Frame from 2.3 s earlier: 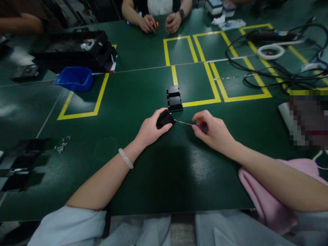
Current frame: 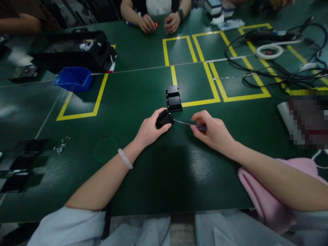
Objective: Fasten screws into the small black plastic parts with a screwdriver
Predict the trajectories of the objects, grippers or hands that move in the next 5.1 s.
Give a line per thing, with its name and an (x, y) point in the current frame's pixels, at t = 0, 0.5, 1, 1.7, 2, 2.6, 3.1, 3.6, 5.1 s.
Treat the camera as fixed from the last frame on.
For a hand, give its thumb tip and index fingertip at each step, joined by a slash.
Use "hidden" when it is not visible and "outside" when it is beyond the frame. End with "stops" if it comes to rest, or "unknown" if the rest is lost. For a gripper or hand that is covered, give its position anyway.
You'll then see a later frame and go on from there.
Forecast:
purple-handled screwdriver: (193, 125) (193, 125) (193, 125) (193, 124) (194, 125) (198, 127) (198, 127) stops
small black plastic part: (165, 120) (165, 119) (165, 120) (165, 120) (166, 121) (167, 122) (168, 124) (170, 125) hidden
left hand: (170, 125)/(167, 110) (171, 125)/(167, 109) (171, 125)/(167, 110) (171, 125)/(167, 110) (172, 127)/(168, 110) (173, 128)/(170, 112) (175, 129)/(172, 113) (174, 128)/(175, 115) (180, 126)/(178, 126)
right hand: (193, 127)/(193, 122) (193, 126)/(193, 122) (192, 126)/(193, 123) (193, 127)/(193, 123) (192, 126)/(195, 127) (195, 124)/(202, 129) stops

